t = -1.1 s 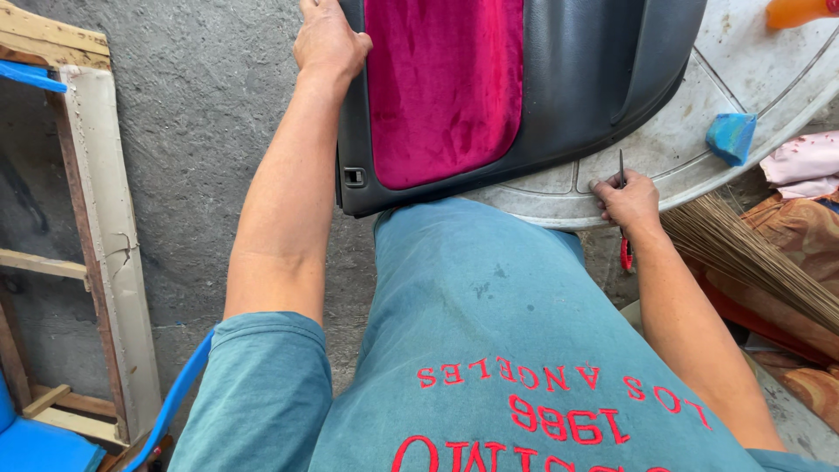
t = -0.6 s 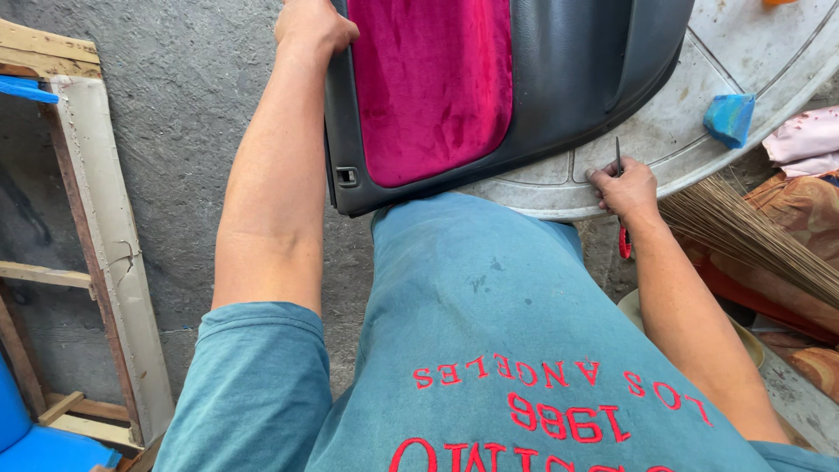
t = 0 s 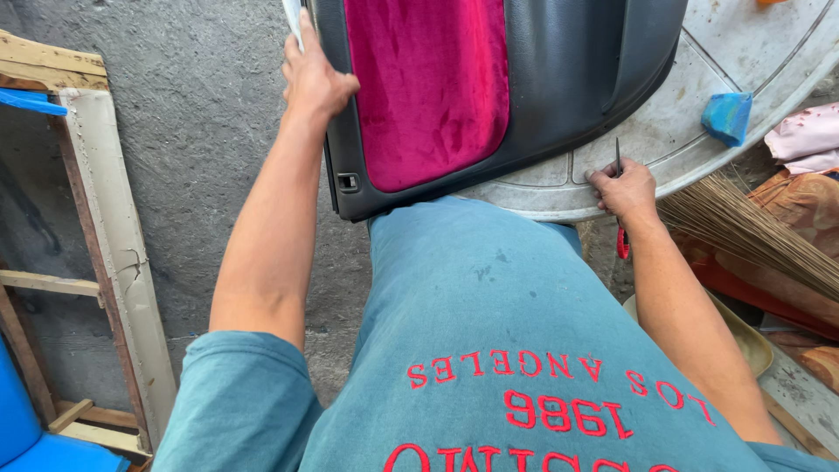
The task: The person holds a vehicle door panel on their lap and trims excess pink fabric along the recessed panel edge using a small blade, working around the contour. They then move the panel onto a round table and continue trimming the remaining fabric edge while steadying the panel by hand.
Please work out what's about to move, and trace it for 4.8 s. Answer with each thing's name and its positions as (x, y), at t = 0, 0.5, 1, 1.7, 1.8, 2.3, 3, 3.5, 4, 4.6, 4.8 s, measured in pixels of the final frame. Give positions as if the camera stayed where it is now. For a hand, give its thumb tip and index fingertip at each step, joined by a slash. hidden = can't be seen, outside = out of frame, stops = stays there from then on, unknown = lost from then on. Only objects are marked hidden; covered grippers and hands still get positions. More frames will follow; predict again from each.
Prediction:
black door panel with pink velvet insert: (496, 89) (494, 89) outside stops
left hand: (355, 81)/outside (365, 153)/(309, 100) (387, 137)/(325, 108) (357, 49)/(309, 27) (357, 46)/(308, 22) (353, 44)/(305, 22) (354, 45)/(306, 23) (356, 45)/(310, 22) (375, 17)/outside outside outside

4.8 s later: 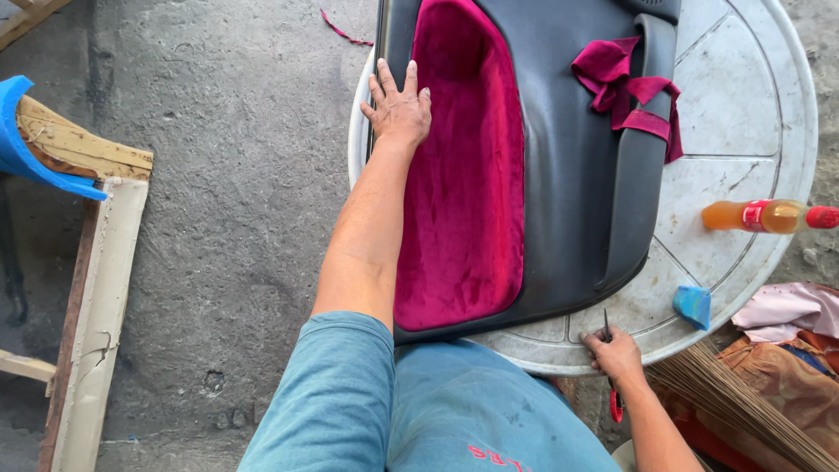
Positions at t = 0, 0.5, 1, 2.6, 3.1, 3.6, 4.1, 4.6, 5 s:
red-handled scissors: (611, 362) (609, 363) (612, 358) (568, 313) (568, 308) (569, 310) (577, 312) (601, 343) (606, 344)
left hand: (431, 85)/(413, 51) (432, 60)/(414, 19) (420, 153)/(404, 117) outside unknown
right hand: (579, 331)/(588, 340) (577, 330)/(586, 341) (579, 326)/(588, 335) (549, 312)/(558, 319) (549, 312)/(559, 319) (549, 313)/(559, 321) (555, 313)/(563, 321) (570, 313)/(579, 323) (573, 312)/(584, 320)

